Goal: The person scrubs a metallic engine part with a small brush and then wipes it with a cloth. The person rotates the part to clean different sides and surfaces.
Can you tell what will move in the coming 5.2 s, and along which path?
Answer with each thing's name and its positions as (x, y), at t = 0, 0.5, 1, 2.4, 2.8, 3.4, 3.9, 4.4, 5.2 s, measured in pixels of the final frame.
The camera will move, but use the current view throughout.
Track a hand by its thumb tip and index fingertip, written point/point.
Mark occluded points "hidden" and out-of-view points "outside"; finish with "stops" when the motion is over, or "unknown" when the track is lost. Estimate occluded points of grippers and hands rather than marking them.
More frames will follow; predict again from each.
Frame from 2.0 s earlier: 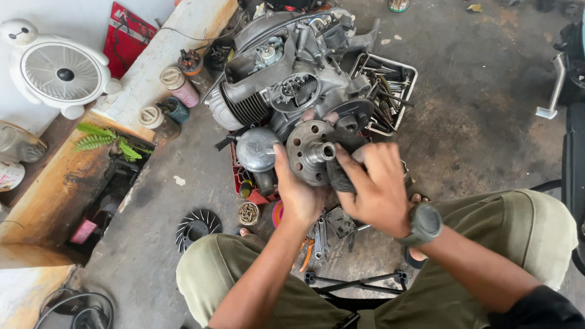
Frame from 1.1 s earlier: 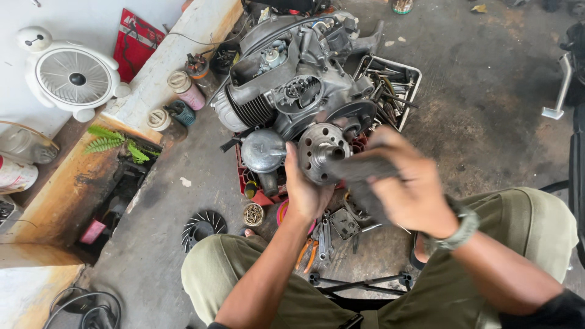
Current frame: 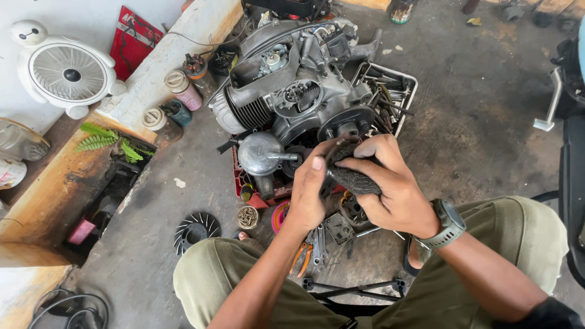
round metal clutch plate with holes and hub: (331, 164) (331, 164) (327, 169) (319, 163) (316, 159) (315, 152) (316, 159) (320, 157) (312, 162)
dark gray scouring pad: (352, 172) (396, 153) (364, 133) (369, 130) (352, 158) (329, 190) (376, 173) (332, 192) (383, 170)
left hand: (320, 164)/(348, 142) (302, 163)/(341, 146) (291, 142)/(343, 141) (297, 138)/(334, 143) (288, 141)/(327, 126) (288, 145)/(318, 124) (279, 145)/(333, 124) (285, 155)/(333, 122) (289, 171)/(317, 115)
right hand: (362, 183)/(343, 168) (402, 152)/(381, 145) (365, 171)/(343, 158) (361, 167)/(341, 160) (349, 182)/(338, 180) (339, 206)/(317, 196) (397, 189)/(366, 175) (333, 221)/(318, 197) (393, 176)/(374, 158)

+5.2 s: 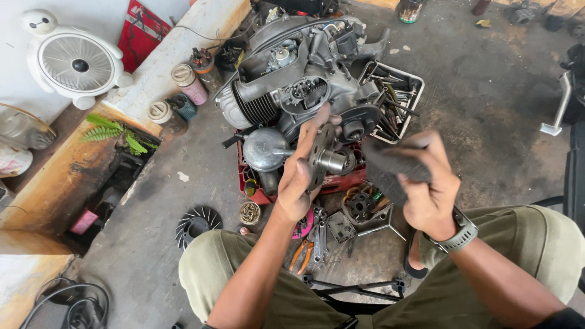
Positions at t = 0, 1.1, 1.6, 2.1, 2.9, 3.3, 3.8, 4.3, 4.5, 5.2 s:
round metal clutch plate with holes and hub: (322, 157) (355, 175) (358, 187) (358, 190) (362, 178) (365, 184) (354, 157) (339, 135) (300, 124) (269, 127)
dark gray scouring pad: (391, 168) (397, 180) (389, 196) (375, 212) hidden hidden (362, 143) (355, 128) (363, 109) (319, 156)
left hand: (299, 165)/(328, 111) (371, 211)/(376, 149) (376, 234)/(388, 169) (378, 231)/(368, 158) (385, 238)/(355, 135) (363, 238)/(354, 146) (356, 204)/(332, 133) (340, 161)/(326, 124) (307, 142)/(299, 109) (266, 148)/(260, 117)
right hand: (401, 174)/(383, 156) (354, 201)/(346, 166) (387, 195)/(367, 187) (383, 192)/(355, 177) (368, 208)/(360, 152) (372, 209)/(371, 165) (361, 174)/(365, 167) (354, 159)/(353, 141) (386, 131)/(377, 126) (324, 173)/(340, 156)

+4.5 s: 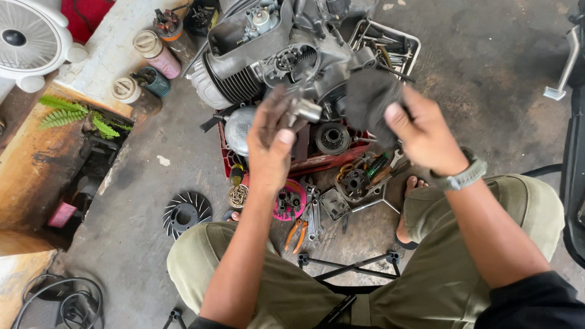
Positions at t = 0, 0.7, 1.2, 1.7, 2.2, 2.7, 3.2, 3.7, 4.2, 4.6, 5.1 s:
round metal clutch plate with holes and hub: (289, 111) (251, 115) (249, 112) (253, 138) (249, 136) (292, 149) (310, 141) (304, 144) (295, 143) stops
dark gray scouring pad: (373, 102) (311, 145) (312, 145) (327, 133) (327, 133) (327, 133) (327, 133) (327, 133) (327, 133) (327, 133) hidden
reddish sandpaper piece: hidden (293, 146) (293, 146) (305, 150) (316, 153) (337, 138) (336, 135) (332, 140) (348, 148) (305, 162) (329, 146)
left hand: (299, 137)/(286, 91) (248, 144)/(240, 102) (224, 135)/(242, 109) (199, 139)/(270, 107) (199, 135)/(261, 103) (242, 143)/(296, 116) (268, 133)/(305, 112) (265, 130)/(298, 122) (252, 127)/(288, 118) (255, 126)/(293, 117) (253, 125)/(292, 113)
right hand: (389, 114)/(378, 107) (317, 156)/(333, 136) (322, 159)/(335, 134) (305, 163)/(318, 173) (310, 153)/(306, 144) (342, 171)/(332, 176) (335, 169)/(321, 169) (332, 171)/(315, 172) (364, 137)/(366, 125) (323, 184)/(311, 162) (356, 160)/(341, 146)

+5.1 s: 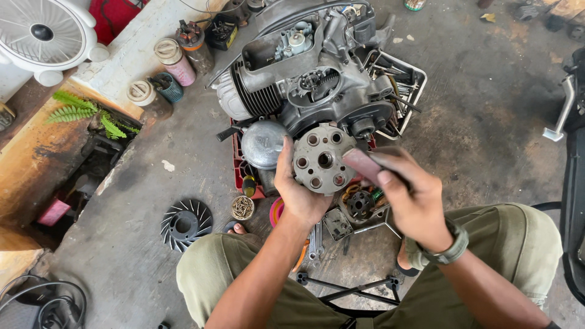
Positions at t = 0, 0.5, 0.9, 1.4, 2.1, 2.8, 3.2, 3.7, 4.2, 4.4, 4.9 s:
round metal clutch plate with holes and hub: (324, 160) (326, 162) (329, 162) (335, 165) (342, 164) (340, 162) (341, 166) (341, 177) (336, 185) (337, 185) (331, 184)
reddish sandpaper piece: (364, 165) (317, 175) (299, 168) (310, 173) (331, 137) (322, 160) (331, 152) (337, 154) (342, 143) (330, 162) (326, 144)
left hand: (287, 139)/(324, 131) (292, 145)/(323, 142) (301, 140)/(328, 146) (322, 149)/(332, 160) (318, 160)/(330, 143) (315, 151)/(326, 140) (324, 157)/(333, 162) (317, 166)/(335, 164) (320, 180)/(330, 183) (318, 178)/(329, 182) (312, 184)/(325, 179)
right hand: (386, 181)/(372, 167) (331, 223)/(327, 189) (326, 232)/(318, 181) (329, 238)/(321, 180) (328, 213)/(325, 164) (336, 192)/(320, 159) (340, 189)/(324, 156) (335, 203)/(322, 177) (338, 195)/(324, 167) (334, 207)/(318, 179) (332, 204)/(317, 176)

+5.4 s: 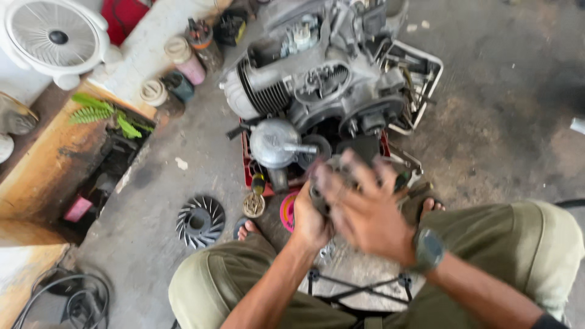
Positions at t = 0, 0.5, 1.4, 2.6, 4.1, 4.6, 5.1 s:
round metal clutch plate with holes and hub: (339, 185) (337, 186) (334, 181) (323, 169) (334, 163) (331, 167) (327, 169)
reddish sandpaper piece: (317, 168) (312, 186) (326, 162) (312, 147) (325, 132) (318, 146) (315, 147)
left hand: (318, 179)/(336, 172) (317, 178)/(326, 167) (316, 176)/(326, 167) (302, 162)/(316, 141) (301, 157)/(325, 137) (291, 156)/(321, 145) (297, 160)/(323, 143)
right hand: (335, 208)/(323, 178) (336, 217)/(319, 187) (337, 203)/(327, 175) (330, 223)/(318, 160) (329, 218)/(326, 151) (324, 220)/(321, 158) (325, 217)/(318, 160)

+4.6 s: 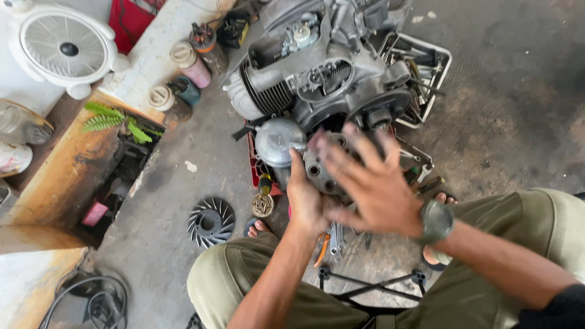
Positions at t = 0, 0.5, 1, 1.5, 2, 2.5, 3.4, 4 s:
reddish sandpaper piece: (317, 143) (315, 145) (315, 152) (320, 138) (316, 151) (320, 162) (335, 151) (336, 160)
right hand: (327, 219)/(322, 155) (327, 215)/(318, 157) (328, 214)/(315, 160) (332, 209)/(317, 160) (336, 211)/(318, 168) (334, 209)/(319, 169) (335, 200)/(331, 148) (330, 202)/(332, 149)

